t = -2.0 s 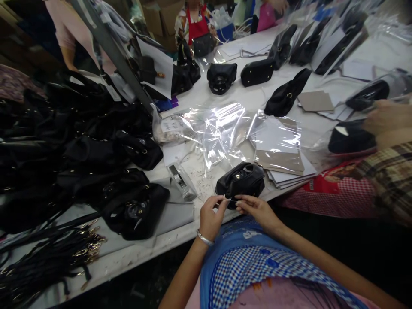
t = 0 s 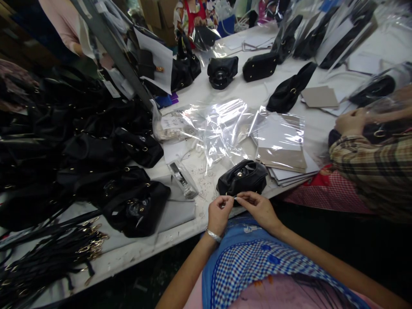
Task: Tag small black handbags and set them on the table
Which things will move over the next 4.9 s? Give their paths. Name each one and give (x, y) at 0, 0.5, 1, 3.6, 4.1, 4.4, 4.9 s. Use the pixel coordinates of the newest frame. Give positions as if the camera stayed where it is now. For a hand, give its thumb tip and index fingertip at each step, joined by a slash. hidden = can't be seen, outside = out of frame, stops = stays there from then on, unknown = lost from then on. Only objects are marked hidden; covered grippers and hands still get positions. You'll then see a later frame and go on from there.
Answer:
small black handbag: (242, 179) (242, 178) (242, 179) (244, 177) (252, 182) (245, 182) (244, 180)
paper hang tag with string: hidden (235, 206) (235, 203) (242, 172) (248, 174) stops
left hand: (233, 198)/(234, 200) (239, 206)/(240, 196) (231, 202)/(229, 198) (244, 177)/(236, 176) unknown
right hand: (238, 199)/(237, 196) (238, 196)/(237, 195) (245, 201)/(241, 195) (251, 186)/(242, 186) (251, 172)/(257, 155) (257, 161)/(250, 155) (258, 182)/(259, 184)

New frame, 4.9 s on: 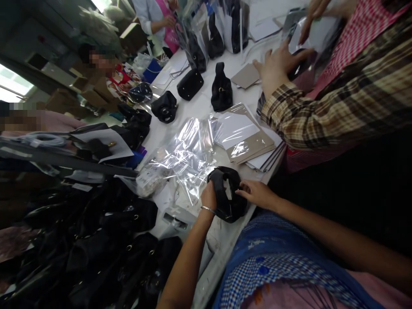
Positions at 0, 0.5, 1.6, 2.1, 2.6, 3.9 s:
small black handbag: (227, 194) (225, 196) (224, 191) (225, 188) (222, 189) (222, 186)
paper hang tag with string: (227, 188) hidden (223, 196) (225, 193) hidden hidden
left hand: (224, 188)/(218, 180) (226, 194)/(225, 190) (219, 195)/(210, 192) (218, 195)/(209, 190) (213, 195)/(209, 194) (218, 195)/(211, 194)
right hand: (236, 191)/(240, 190) (223, 187)/(230, 197) (233, 193)/(221, 194) (234, 188)/(223, 189) unknown

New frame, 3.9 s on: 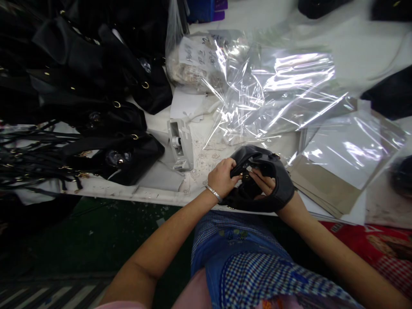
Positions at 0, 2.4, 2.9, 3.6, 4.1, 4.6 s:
small black handbag: (257, 179) (254, 183) (257, 185) (255, 195) (253, 198) (256, 201)
left hand: (241, 177)/(236, 169) (236, 169)/(235, 164) (247, 164)/(247, 148) (223, 164)/(229, 161) (219, 106)/(221, 100) (175, 113)/(178, 109)

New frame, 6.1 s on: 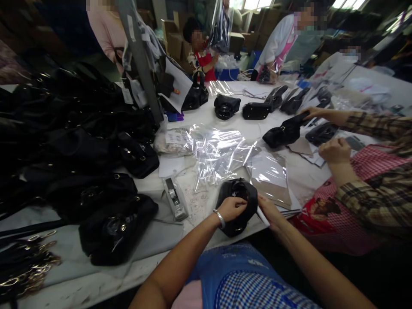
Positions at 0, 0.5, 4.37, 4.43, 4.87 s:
small black handbag: (236, 206) (237, 205) (283, 136) stops
small black handbag: (227, 106) (227, 106) (233, 118) (234, 125) (224, 203)
long white wrapping strip: (260, 214) (247, 200) (303, 103) (303, 103) hidden
right hand: (250, 193)/(246, 194) (254, 195)/(247, 191) (247, 75)/(244, 85) (250, 82)/(247, 93) (238, 178)/(244, 186)

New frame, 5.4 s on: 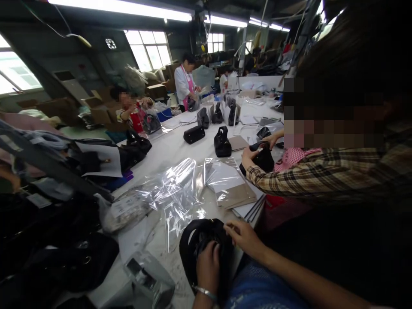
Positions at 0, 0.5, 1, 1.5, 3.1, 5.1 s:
small black handbag: (206, 253) (217, 256) (219, 253) (216, 246) (217, 244) (213, 240)
left hand: (216, 245)/(219, 242) (193, 268)/(200, 267) unknown
right hand: (223, 229)/(220, 229) (235, 250)/(235, 233) (232, 235)/(231, 224) (225, 227)/(224, 216) (216, 247)/(206, 243) (224, 221)/(221, 215)

